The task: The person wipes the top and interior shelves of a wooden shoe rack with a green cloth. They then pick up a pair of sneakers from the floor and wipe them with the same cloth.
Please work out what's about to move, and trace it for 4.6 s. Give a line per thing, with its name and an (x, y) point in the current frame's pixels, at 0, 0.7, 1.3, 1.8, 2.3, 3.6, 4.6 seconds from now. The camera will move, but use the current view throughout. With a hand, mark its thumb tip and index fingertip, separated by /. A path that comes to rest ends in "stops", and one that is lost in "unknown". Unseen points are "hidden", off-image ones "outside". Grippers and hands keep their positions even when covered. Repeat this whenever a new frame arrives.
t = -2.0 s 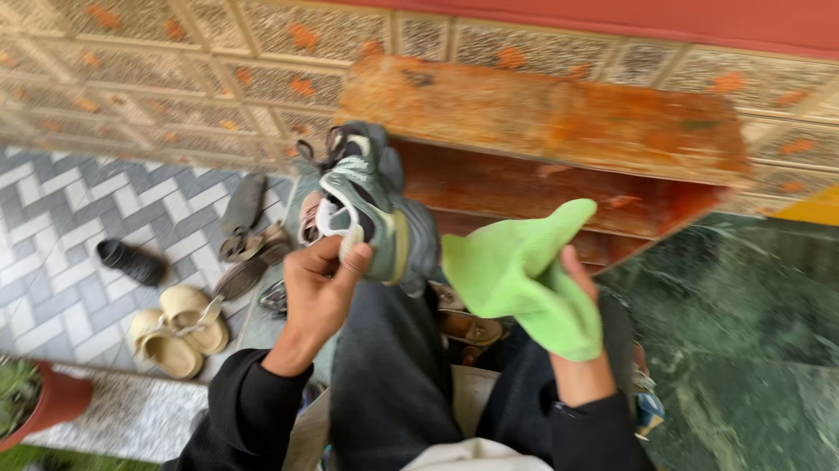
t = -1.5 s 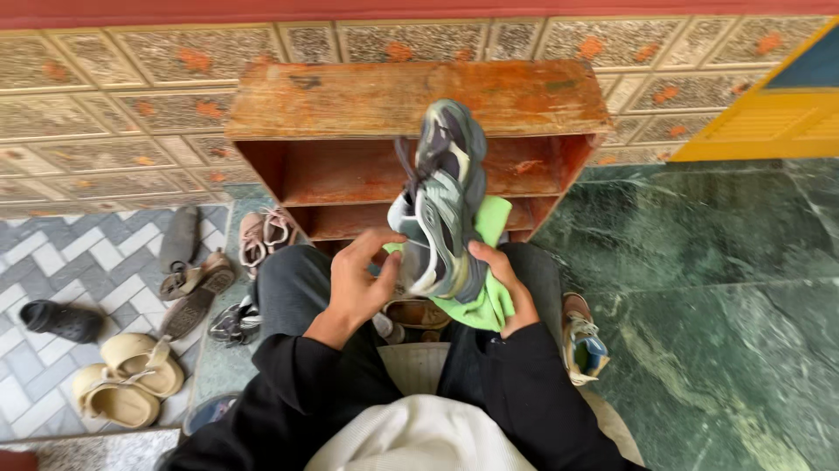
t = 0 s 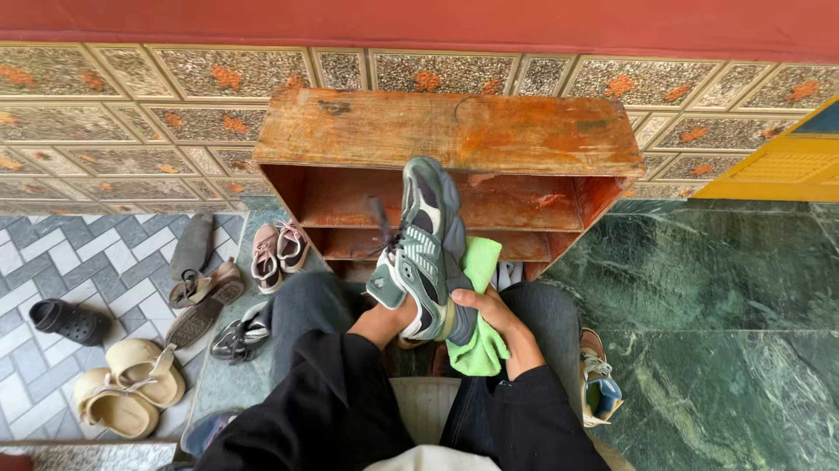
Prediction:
green cleaning cloth: (478, 327) (434, 273) (416, 268) (463, 266) (458, 294) (444, 280) (400, 247)
grey-green New Balance sneaker: (426, 251) (391, 229) (370, 232) (383, 233) (393, 204) (338, 117) (316, 100)
left hand: (434, 279)/(439, 259) (419, 245)/(416, 229) (399, 233)/(394, 218) (406, 236)/(403, 222) (398, 223)/(396, 205) (342, 173)/(337, 132) (238, 245)/(235, 235)
right hand: (457, 293)/(451, 267) (444, 272)/(435, 251) (430, 276)/(428, 251) (481, 245)/(462, 242) (471, 255)/(458, 261) (452, 250)/(444, 261) (449, 223)/(428, 220)

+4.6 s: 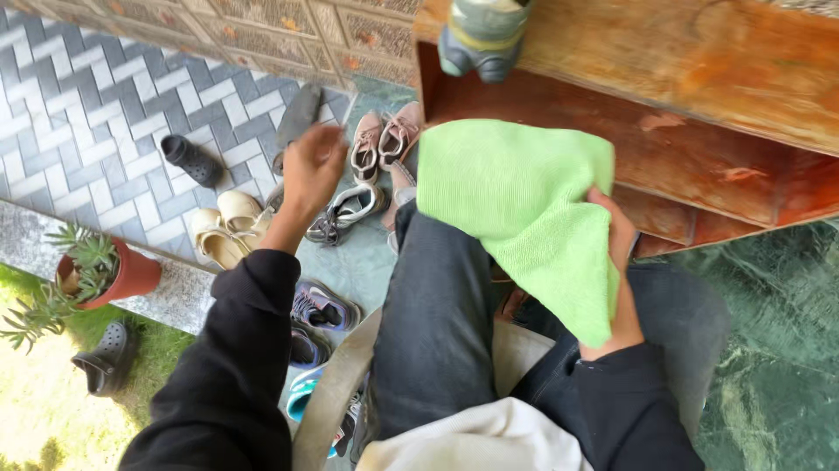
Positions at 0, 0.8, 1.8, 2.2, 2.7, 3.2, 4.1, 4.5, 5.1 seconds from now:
green cleaning cloth: (524, 209) (571, 251) (596, 275) (597, 294) (588, 301) (533, 343) (602, 284) (599, 293) (587, 284)
grey-green New Balance sneaker: (343, 213) (347, 198) hidden (598, 270) (610, 233) (612, 225) (626, 237) (691, 250) (638, 242)
left hand: (345, 153)/(344, 140) (401, 206)/(395, 200) (366, 200)/(382, 168) (500, 226)/(494, 225) (497, 192)/(525, 205) (493, 191)/(524, 205) (523, 222)/(514, 234) (562, 283)/(552, 258) (548, 254)/(530, 242)
right hand: (604, 201)/(573, 187) (610, 224)/(594, 212) (638, 253)/(615, 239) (643, 254)/(621, 233) (628, 293)/(614, 267) (558, 308)/(543, 293) (685, 257)/(636, 231) (722, 263)/(676, 220) (680, 265)/(665, 227)

